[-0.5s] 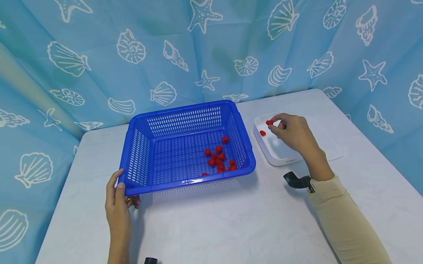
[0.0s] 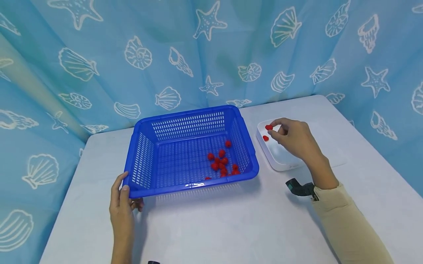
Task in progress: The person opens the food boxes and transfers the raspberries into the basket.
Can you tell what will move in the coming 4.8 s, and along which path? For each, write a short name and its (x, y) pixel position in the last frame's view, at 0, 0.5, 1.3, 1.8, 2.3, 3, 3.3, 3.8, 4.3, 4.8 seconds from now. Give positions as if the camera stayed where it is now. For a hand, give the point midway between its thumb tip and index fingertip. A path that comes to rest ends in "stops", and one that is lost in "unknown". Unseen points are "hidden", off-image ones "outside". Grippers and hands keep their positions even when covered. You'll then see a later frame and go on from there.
red raspberry: (269, 128) (265, 127) (255, 133) (247, 141) (229, 151) stops
right hand: (272, 130) (270, 130) (258, 135) (249, 142) (260, 133) (267, 134) (268, 137) (267, 139) (269, 137) (270, 134)

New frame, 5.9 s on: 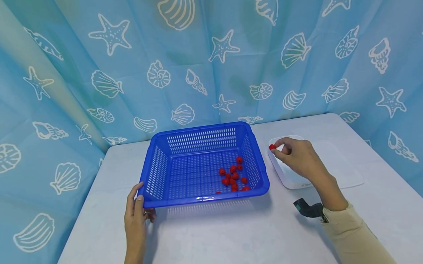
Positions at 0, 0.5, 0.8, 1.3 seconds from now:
red raspberry: (272, 147) (267, 148) (265, 150) (260, 154)
right hand: (276, 150) (271, 152) (268, 154) (264, 157)

